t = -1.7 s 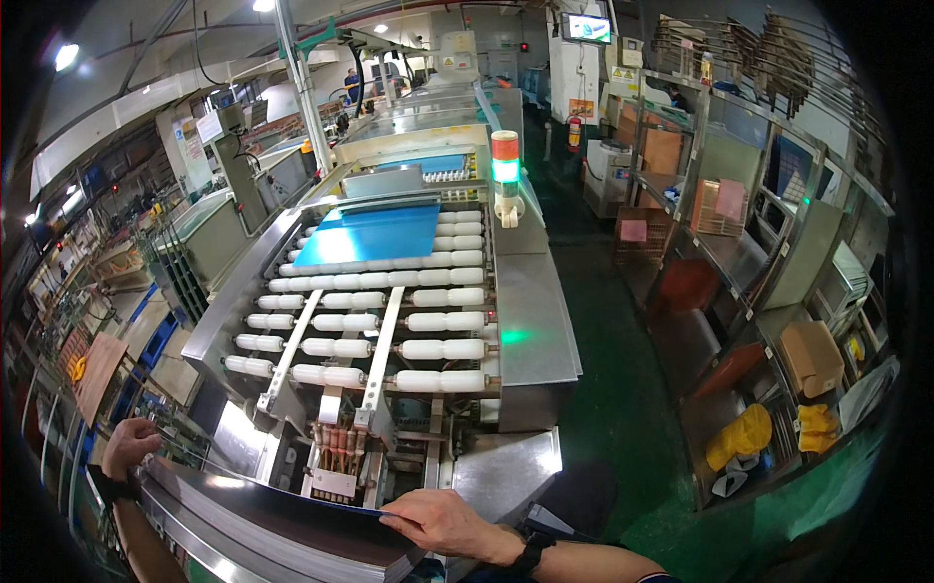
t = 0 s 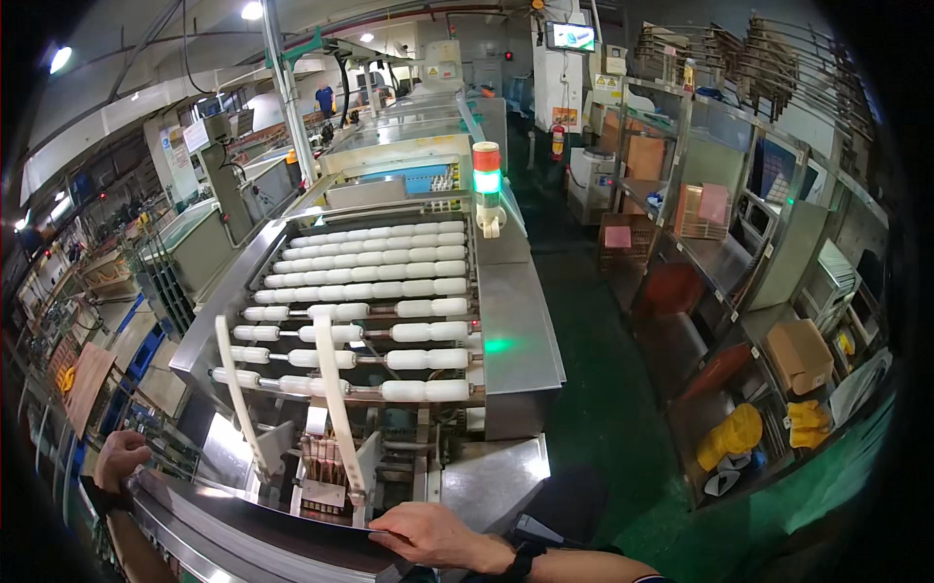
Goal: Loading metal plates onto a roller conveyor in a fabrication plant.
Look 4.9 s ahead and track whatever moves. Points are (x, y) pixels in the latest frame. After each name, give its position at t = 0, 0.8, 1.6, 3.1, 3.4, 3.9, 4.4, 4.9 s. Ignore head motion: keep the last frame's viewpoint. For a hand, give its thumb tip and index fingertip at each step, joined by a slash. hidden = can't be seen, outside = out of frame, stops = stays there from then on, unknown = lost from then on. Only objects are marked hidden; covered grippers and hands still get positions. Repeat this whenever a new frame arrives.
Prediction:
blue and copper metal plate: (251, 517) (250, 522) (253, 518) (303, 396) stops
blue and copper metal plate: hidden hidden hidden (269, 524) (269, 524) (269, 524) (269, 524) (248, 521)
right hand: (374, 539)/(374, 528) (375, 541)/(379, 535) (374, 541)/(379, 534) (379, 530)/(383, 506) (364, 575)/(364, 564) (365, 574)/(362, 562) (370, 567)/(366, 554) (382, 574)/(370, 553)

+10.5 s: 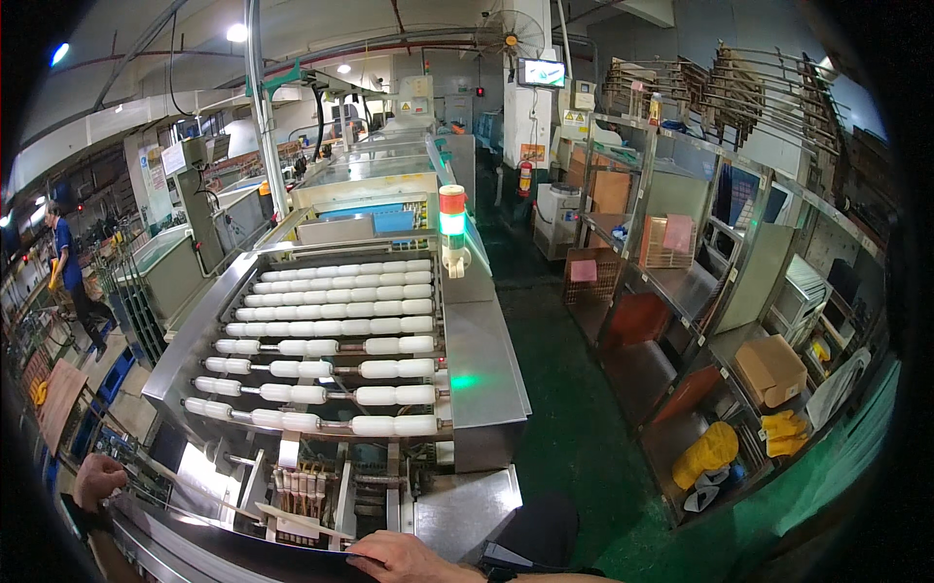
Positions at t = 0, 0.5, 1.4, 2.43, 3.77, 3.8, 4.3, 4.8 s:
blue and copper metal plate: (229, 542) (230, 540) (250, 515) (316, 297) stops
left hand: (120, 480)/(118, 481) (121, 478)/(119, 476) (121, 472)/(117, 456) (123, 484)/(117, 461) (122, 475)/(119, 479) stops
right hand: (352, 563)/(353, 555) (352, 564)/(357, 558) (360, 565)/(358, 557) outside/(336, 581) (349, 563)/(347, 555) stops

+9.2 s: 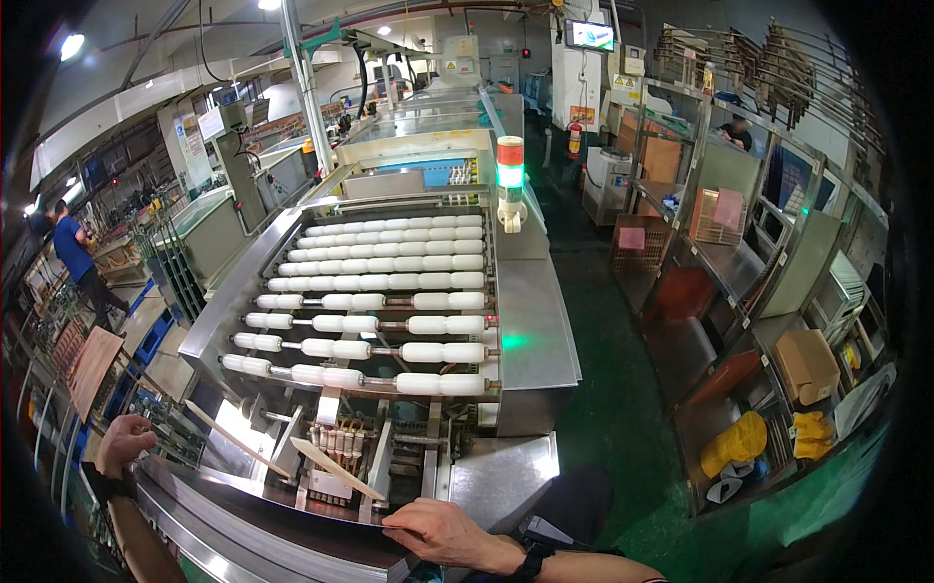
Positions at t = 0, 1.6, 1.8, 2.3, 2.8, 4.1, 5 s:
blue and copper metal plate: (264, 504) (269, 485) (264, 455) (312, 388) stops
left hand: (151, 443)/(144, 429) (150, 437)/(145, 419) (147, 430)/(141, 410) (151, 439)/(146, 435) (153, 445)/(148, 429) (153, 455)/(149, 428) (152, 436)/(151, 447)
right hand: (386, 535)/(387, 525) (393, 528)/(391, 518) (397, 498)/(398, 491) (389, 569)/(383, 548) (379, 569)/(371, 560) (384, 566)/(368, 554) (398, 560)/(380, 534)

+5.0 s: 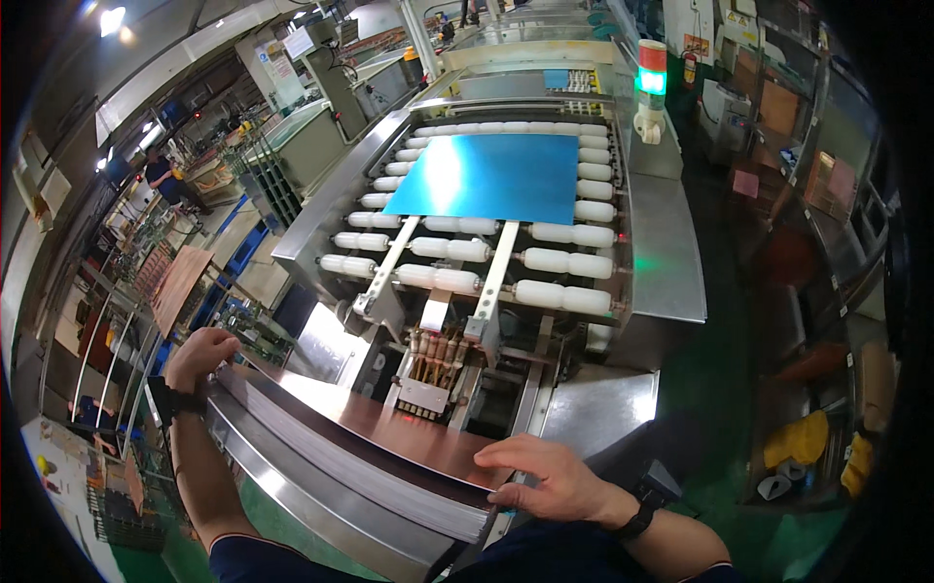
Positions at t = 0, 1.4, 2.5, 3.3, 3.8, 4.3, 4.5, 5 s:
right hand: (494, 498)/(481, 464) (488, 465)/(487, 451) (487, 457)/(489, 443) (485, 460)/(484, 446) (484, 466)/(484, 450) (482, 471)/(485, 458) (484, 472)/(488, 461) (492, 476)/(495, 466)

